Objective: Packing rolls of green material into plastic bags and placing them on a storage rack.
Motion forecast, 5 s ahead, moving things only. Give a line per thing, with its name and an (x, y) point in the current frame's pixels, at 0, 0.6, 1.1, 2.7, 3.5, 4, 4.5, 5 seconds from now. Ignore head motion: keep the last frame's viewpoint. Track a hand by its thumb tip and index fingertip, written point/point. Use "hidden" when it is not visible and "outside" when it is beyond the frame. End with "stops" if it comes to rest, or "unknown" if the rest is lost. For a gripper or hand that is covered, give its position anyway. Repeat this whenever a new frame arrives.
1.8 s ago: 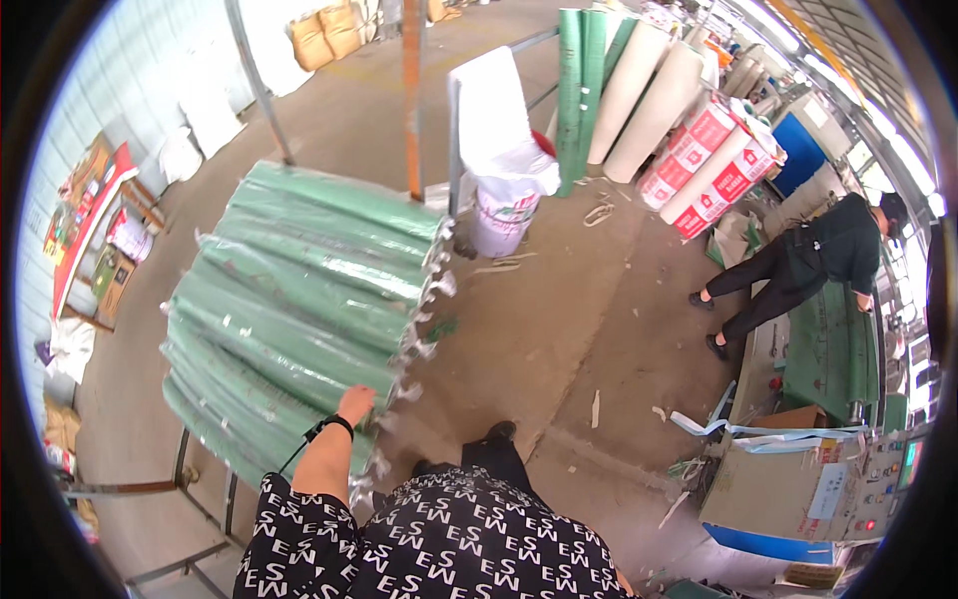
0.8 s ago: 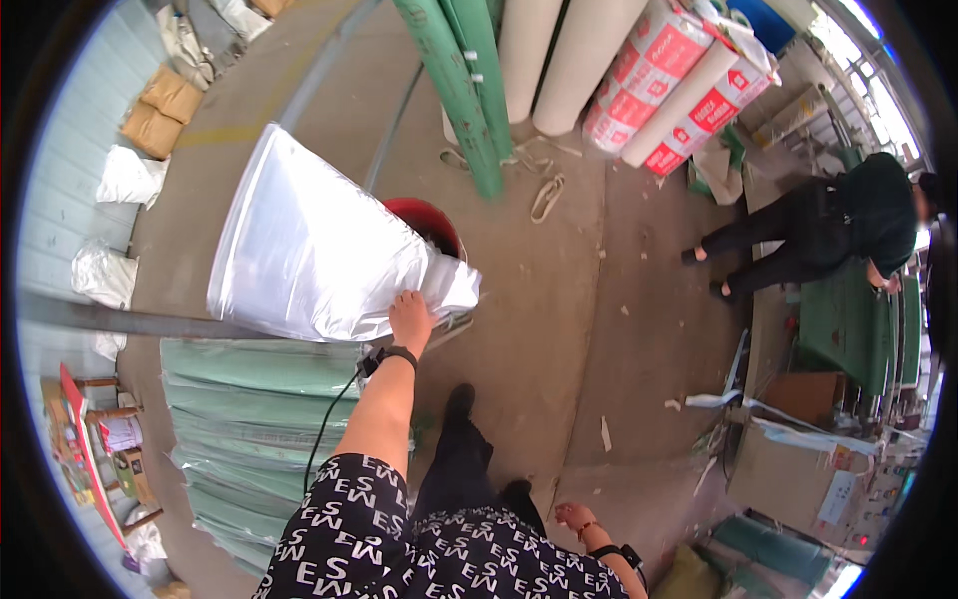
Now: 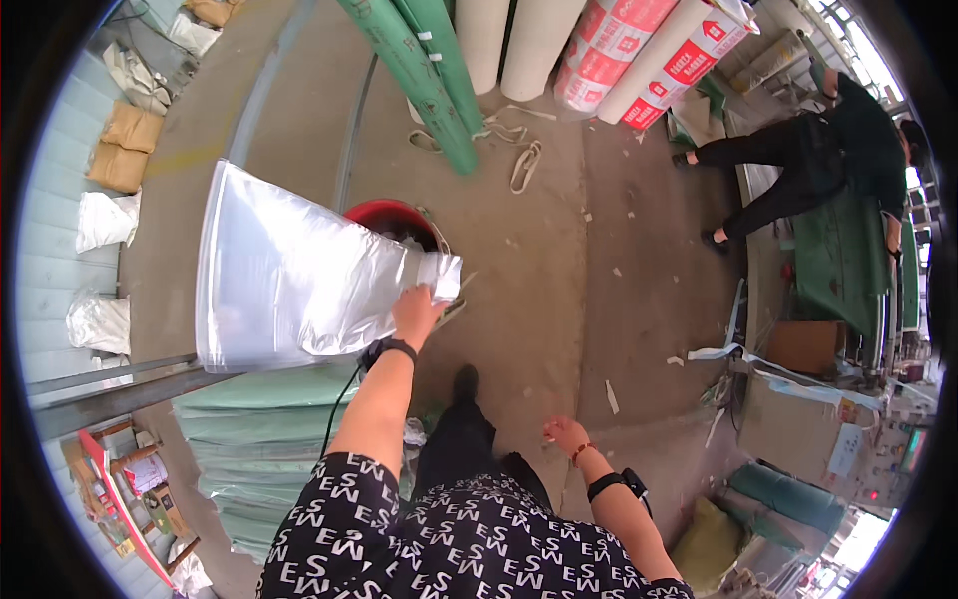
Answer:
long clear plastic bag: hidden (335, 286) (331, 307) (135, 479) (349, 508) (297, 515) (356, 501) (534, 470)
stack of clear plastic bags: (307, 277) (310, 279) (297, 311) (299, 353) (139, 157) (323, 48) (318, 239) (318, 239)
left hand: (442, 302)/(428, 299) (401, 297)/(407, 301) (348, 333)/(364, 331) unknown
right hand: (549, 421)/(547, 420) (539, 420)/(541, 415) (446, 318)/(442, 312) (446, 198)/(440, 194) unknown

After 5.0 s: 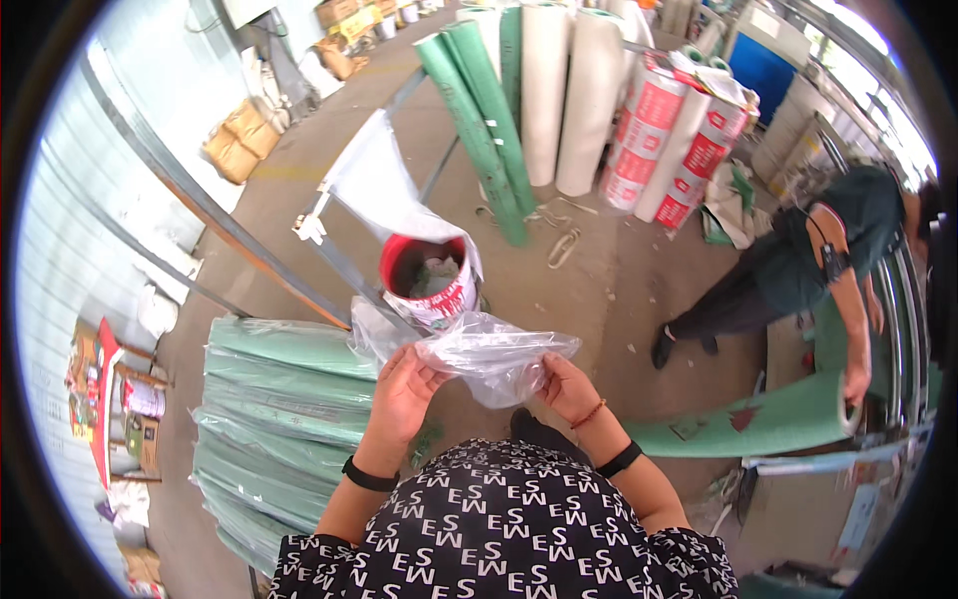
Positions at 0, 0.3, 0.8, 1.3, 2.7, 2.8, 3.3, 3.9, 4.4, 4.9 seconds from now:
green material roll: (741, 424) (741, 424) (741, 424) (741, 424) (741, 424) (741, 424) (702, 488) (529, 415) (611, 408) (662, 508)
long clear plastic bag: (472, 352) (464, 394) (559, 470) (657, 511) (769, 521) (770, 528) (707, 470) (514, 410) (590, 349) (653, 456)
left hand: (408, 352)/(423, 349) (410, 408)/(420, 406) (594, 488)/(598, 501) (743, 472)/(748, 456) (755, 499)/(765, 488) (747, 515)/(750, 511) (659, 512)/(659, 506) (574, 457)/(571, 451) (622, 445)/(612, 456) (669, 531)/(667, 529)
right hand: (541, 360)/(528, 355) (567, 424)/(559, 412) (625, 488)/(625, 479) (707, 570)/(691, 562) (774, 556)/(771, 545) (771, 570)/(766, 562) (689, 532)/(685, 527) (621, 476)/(617, 475) (626, 457)/(622, 458) (693, 541)/(687, 538)

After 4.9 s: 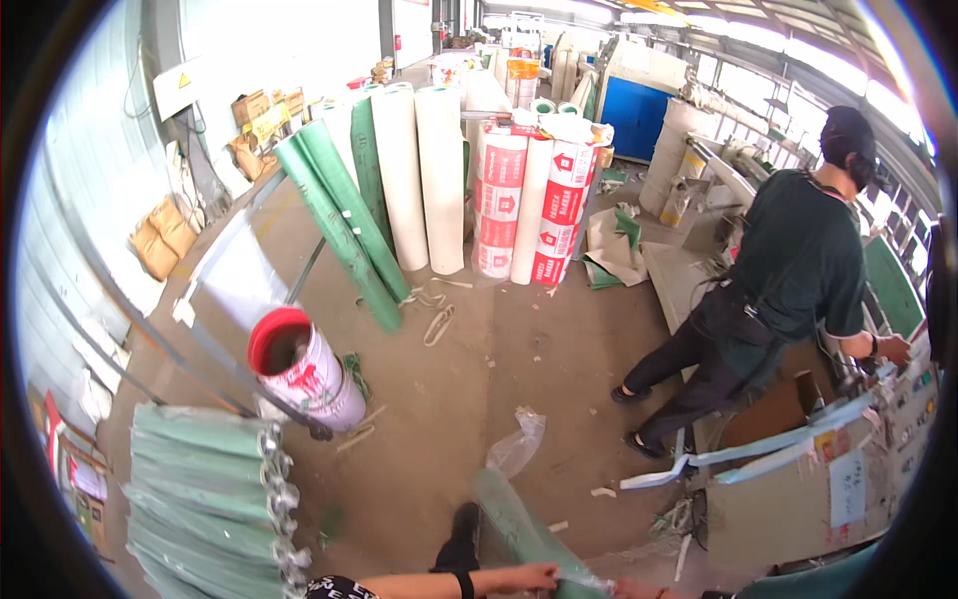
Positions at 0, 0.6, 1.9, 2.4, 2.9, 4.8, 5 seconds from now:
long clear plastic bag: (524, 509) hidden hidden hidden hidden outside outside

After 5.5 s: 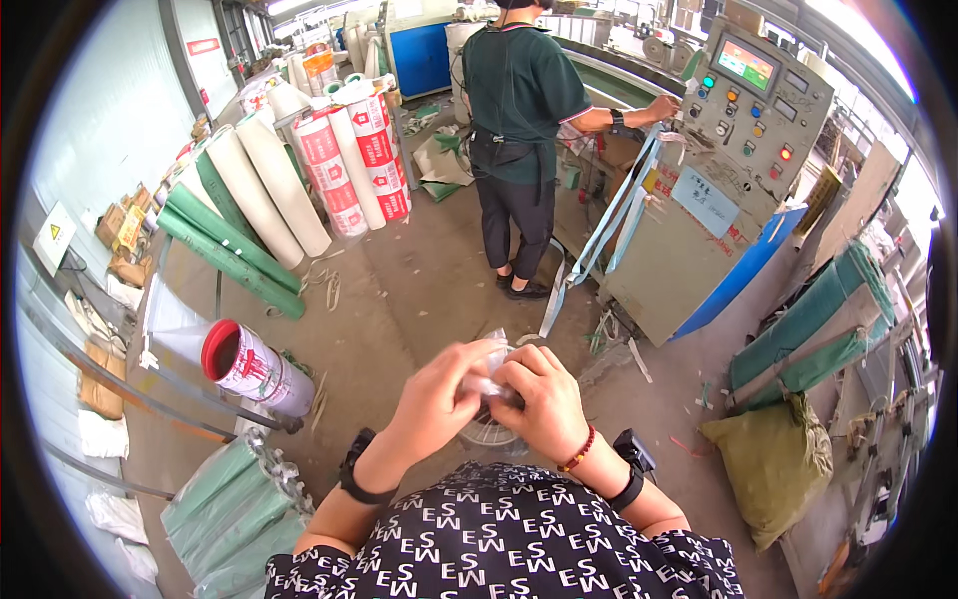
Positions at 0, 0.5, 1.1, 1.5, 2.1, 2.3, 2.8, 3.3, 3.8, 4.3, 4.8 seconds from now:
green material roll: (489, 424) (489, 424) (489, 424) (489, 424) (489, 424) (384, 442) (358, 417) (259, 455) (444, 447) (387, 524) (267, 578)
long clear plastic bag: (489, 398) (506, 393) (518, 399) (523, 405) (470, 408) (451, 415) (433, 428) (279, 450) (460, 425) (389, 516) (267, 578)
left hand: (486, 397)/(489, 338) (495, 391)/(499, 362) (507, 390)/(503, 372) (507, 384)/(503, 367) (451, 402)/(447, 375) (444, 418)/(431, 386) (427, 436)/(426, 425) (364, 418)/(359, 380) (444, 480)/(468, 453) (373, 563)/(367, 517) (355, 597)/(363, 580)
right hand: (501, 400)/(502, 383) (521, 383)/(522, 357) (540, 380)/(535, 346) (539, 388)/(529, 363) (454, 390)/(447, 373) (436, 397)/(429, 375) (461, 462)/(461, 437) (420, 422)/(432, 406) (499, 408)/(481, 399) (582, 408)/(568, 400) (357, 528)/(355, 527)

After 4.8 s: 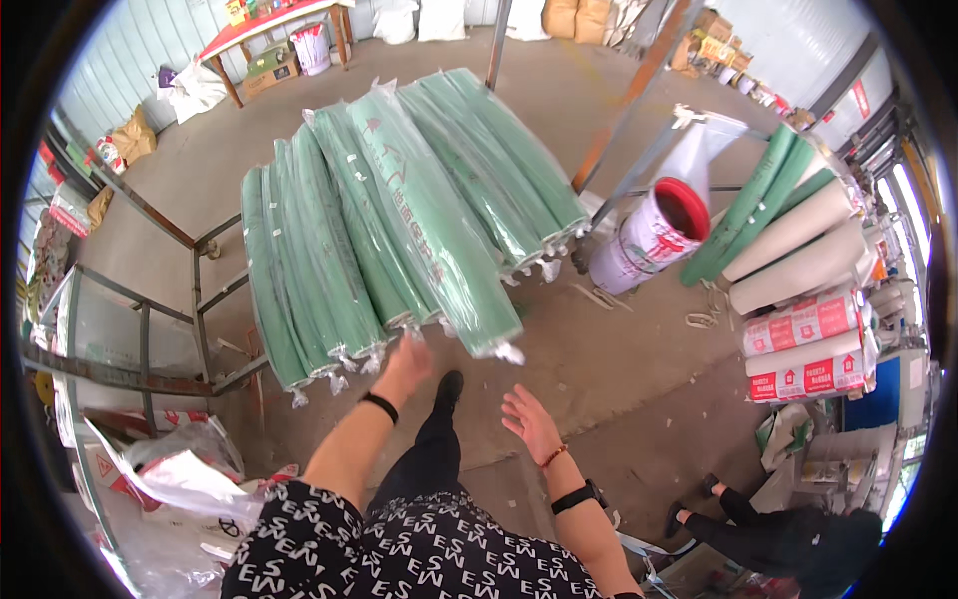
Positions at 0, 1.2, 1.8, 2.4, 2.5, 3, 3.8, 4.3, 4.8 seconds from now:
green material roll: (431, 217) (485, 132) (682, 85) (682, 85) (682, 85) hidden hidden hidden hidden
long clear plastic bag: (431, 217) (485, 132) (682, 85) (682, 85) (682, 85) hidden hidden hidden hidden
stack of clear plastic bags: (696, 153) (696, 153) (705, 147) (720, 150) (718, 153) (690, 163) (677, 184) (659, 185) (639, 182)
left hand: (403, 332)/(423, 342) (454, 260)/(455, 267) (598, 269)/(588, 274) (714, 180)/(709, 186) (713, 181)/(709, 188) (704, 181)/(704, 188) (669, 174)/(665, 182) (686, 215)/(682, 213) (653, 234)/(639, 243)
right hand: (521, 403)/(516, 390) (621, 312)/(613, 313) (700, 197)/(702, 201) (708, 205)/(713, 210) (710, 206)/(713, 213) (690, 235)/(689, 251) (695, 261)/(692, 271) (678, 268)/(669, 278) (680, 268)/(676, 269)

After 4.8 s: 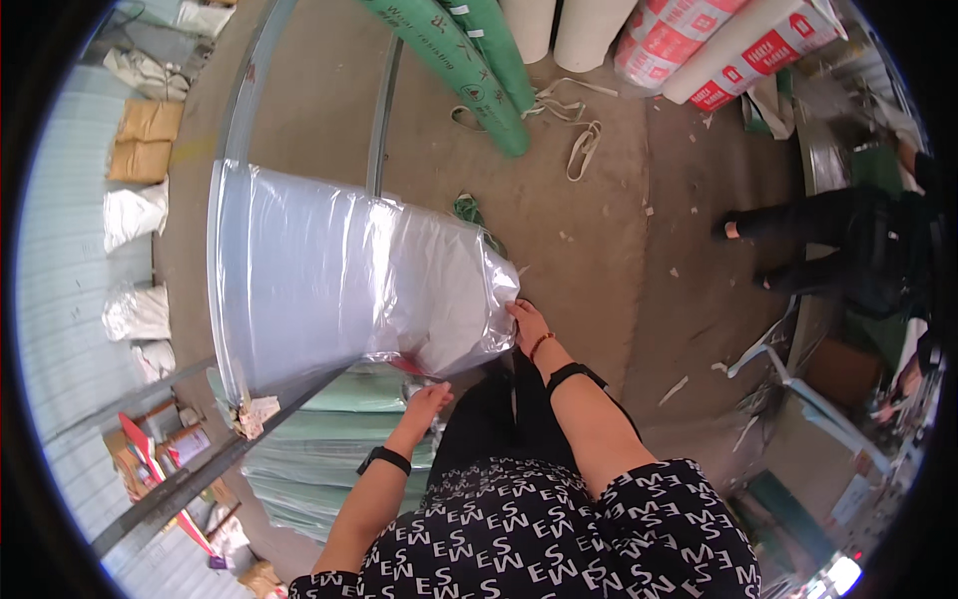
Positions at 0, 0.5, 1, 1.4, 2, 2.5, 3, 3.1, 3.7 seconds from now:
stack of clear plastic bags: (352, 285) (366, 274) (336, 279) (350, 254) (367, 267) (371, 254) (357, 239) stops
long clear plastic bag: hidden hidden hidden hidden hidden (397, 309) (343, 378) (335, 354) (316, 297)
left hand: (445, 385)/(450, 389) (469, 360)/(488, 349) (460, 342)/(484, 332) (453, 334)/(472, 319) (454, 399)/(451, 402) (470, 362)/(473, 360) (273, 421)/(288, 423) (288, 443)/(306, 438) (280, 395)/(240, 374)
right hand: (504, 306)/(503, 303) (497, 351)/(504, 344) (461, 386)/(461, 371) (468, 348)/(476, 334) (521, 310)/(513, 305) (527, 316)/(513, 309) (554, 248)/(585, 229) (473, 313)/(473, 259) (495, 268)/(440, 253)

